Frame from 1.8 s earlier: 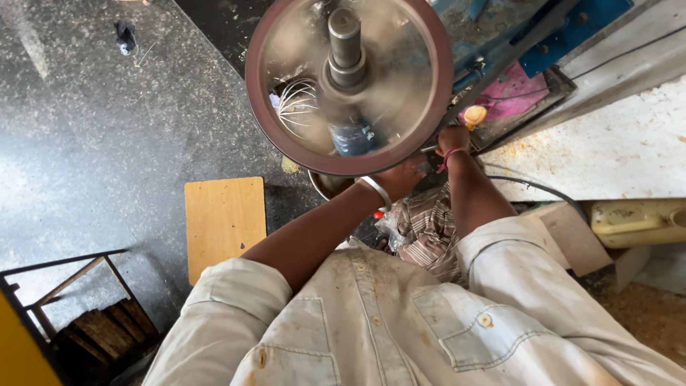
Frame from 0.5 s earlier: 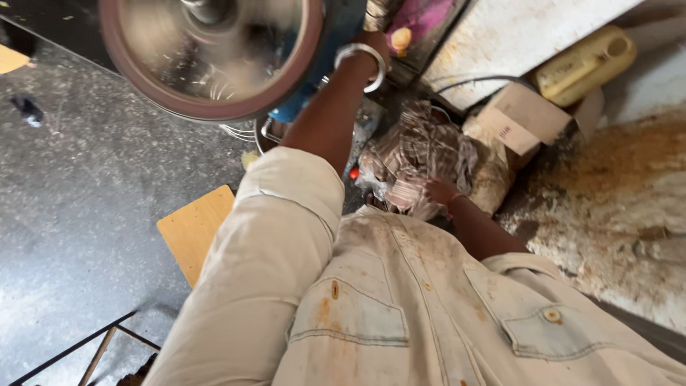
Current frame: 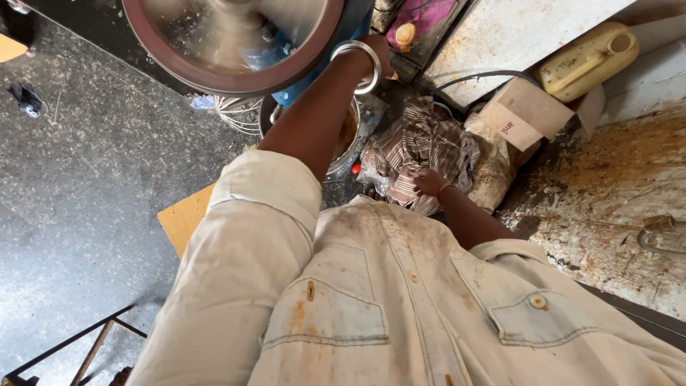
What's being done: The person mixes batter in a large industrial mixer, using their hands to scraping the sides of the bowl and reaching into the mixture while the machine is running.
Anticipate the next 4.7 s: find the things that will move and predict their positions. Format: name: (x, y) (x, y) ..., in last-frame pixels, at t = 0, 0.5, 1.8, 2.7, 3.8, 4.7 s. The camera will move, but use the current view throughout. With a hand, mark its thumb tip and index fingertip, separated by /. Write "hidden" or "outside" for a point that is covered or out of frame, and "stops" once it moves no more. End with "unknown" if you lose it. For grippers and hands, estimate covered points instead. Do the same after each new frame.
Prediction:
metal mixer lever handle: hidden hidden (392, 91) (370, 79) (367, 80) (363, 99)
left hand: (394, 77)/(373, 68) (390, 86)/(379, 74) (383, 122)/(379, 111) (364, 111)/(358, 95) (363, 112)/(357, 101) (371, 147)/(372, 128)
right hand: (410, 177)/(404, 171) (395, 167)/(399, 166) (371, 81)/(371, 83) (351, 78)/(348, 84) (349, 87)/(346, 100) (343, 123)/(351, 121)

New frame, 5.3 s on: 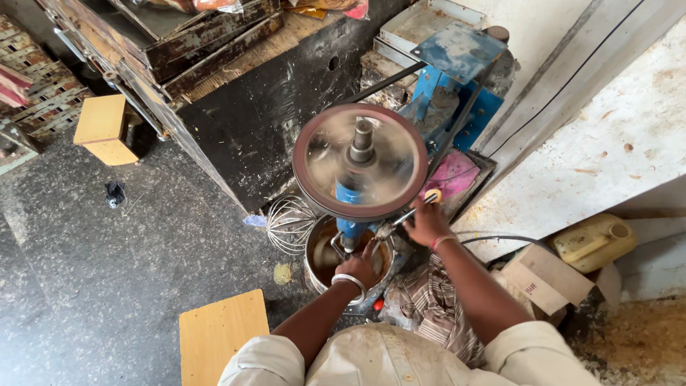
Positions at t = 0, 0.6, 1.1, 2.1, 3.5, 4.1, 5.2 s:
metal mixer lever handle: (385, 231) (378, 230) (379, 231) (386, 234) (372, 235) stops
left hand: (378, 271)/(368, 237) (364, 271)/(353, 260) (337, 305)/(328, 308) (358, 251)/(363, 256) (365, 290)/(367, 253) (370, 296)/(368, 272) (366, 280)/(363, 267)
right hand: (406, 223)/(415, 204) (400, 199)/(414, 184) (384, 208)/(381, 209) (344, 273)/(360, 276) (409, 232)/(410, 241) (393, 209)/(398, 205) (401, 194)/(405, 190)

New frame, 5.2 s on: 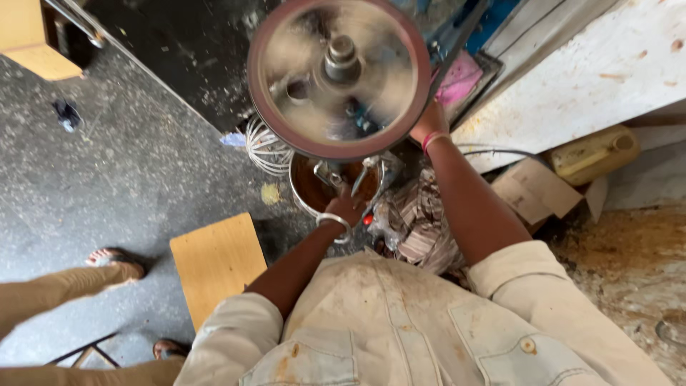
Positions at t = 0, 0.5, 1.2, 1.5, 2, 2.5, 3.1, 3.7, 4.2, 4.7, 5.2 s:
metal mixer lever handle: (371, 162) (363, 161) (361, 158) (366, 157) (382, 150) (385, 144) (388, 143) (384, 134) (387, 132) (387, 131) (382, 127)
left hand: (364, 206)/(361, 192) (353, 200)/(343, 199) (353, 194)/(344, 172) (362, 195)/(353, 172) (373, 192)/(374, 181) (382, 178)/(381, 172) (395, 156)/(387, 158) (400, 152)/(395, 145) (396, 159)/(394, 148) (386, 152)/(387, 140) (379, 161)/(371, 150)
right hand: (403, 111)/(408, 105) (396, 109)/(400, 100) (397, 104)/(396, 104) (396, 102)/(398, 106) (405, 98)/(404, 106) (406, 100)/(404, 109) (396, 112)/(396, 122) (393, 119)/(397, 123) (391, 126)/(397, 126) (390, 126)/(387, 121) (384, 132)/(380, 120)

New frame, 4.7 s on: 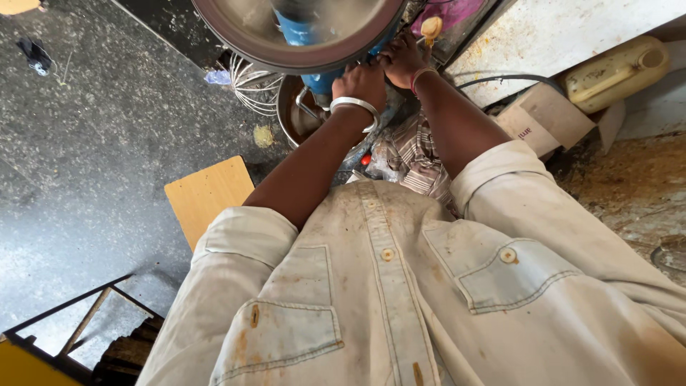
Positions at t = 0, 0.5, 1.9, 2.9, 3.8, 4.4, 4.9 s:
metal mixer lever handle: (377, 62) (371, 57) (358, 77) (357, 86) (356, 98) (351, 91) (351, 87)
left hand: (374, 84)/(375, 70) (366, 96)/(358, 83) (355, 123)/(334, 109) (344, 127)/(330, 130) (333, 132)/(331, 139) (342, 130)/(326, 135) (337, 146)/(327, 155)
right hand: (382, 59)/(380, 53) (375, 64)/(371, 51) (398, 49)/(399, 47) (378, 46)/(380, 51) (375, 57)/(379, 50) (370, 41)/(374, 36) (372, 46)/(380, 53)

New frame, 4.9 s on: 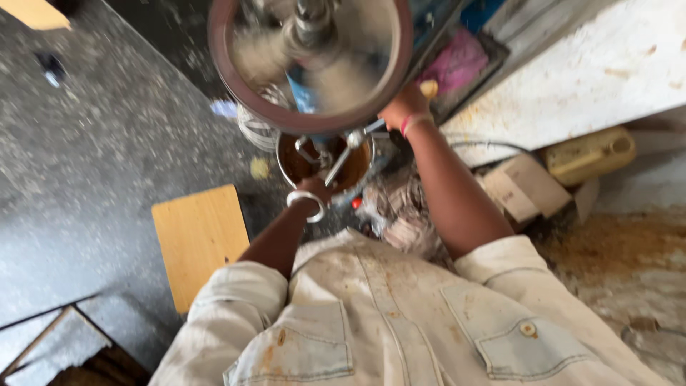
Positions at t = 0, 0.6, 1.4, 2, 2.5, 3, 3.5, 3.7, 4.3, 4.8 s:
metal mixer lever handle: (355, 138) (364, 145) (364, 139) (368, 139) (376, 139) (375, 140) (375, 140) (374, 140) (373, 141) (370, 144)
left hand: (335, 190)/(324, 196) (339, 192)/(333, 193) (342, 189)/(336, 188) (343, 190)/(338, 185) (349, 193)/(344, 189) (352, 191)/(348, 187) (351, 187)/(347, 179) (354, 186)/(344, 182) (355, 190)/(342, 186) (350, 195)/(337, 190)
right hand: (379, 107)/(386, 114) (382, 105)/(387, 112) (381, 100)/(386, 102) (383, 100)/(387, 98) (387, 97)/(392, 101) (397, 96)/(395, 103) stops

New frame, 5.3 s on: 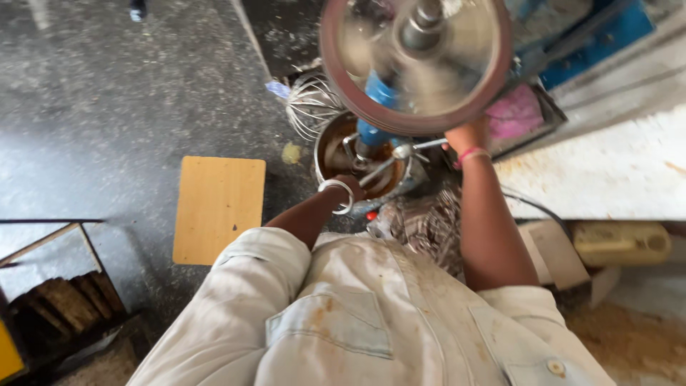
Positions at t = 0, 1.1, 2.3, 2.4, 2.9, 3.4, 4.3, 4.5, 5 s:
metal mixer lever handle: (402, 151) (395, 155) (416, 151) (411, 138) hidden hidden (416, 132) stops
left hand: (366, 194)/(356, 191) (378, 183)/(368, 167) (411, 163)/(406, 156) (412, 168)/(403, 165) (420, 175)/(422, 160) (424, 161)/(423, 144) (404, 137)/(404, 138) (402, 132)/(402, 134) (398, 140)/(399, 135)
right hand: (447, 116)/(447, 123) (454, 105)/(463, 108) (469, 112)/(463, 113) (469, 116)/(462, 114) (466, 116)/(458, 119) (433, 132)/(440, 126) (411, 153)/(422, 120) stops

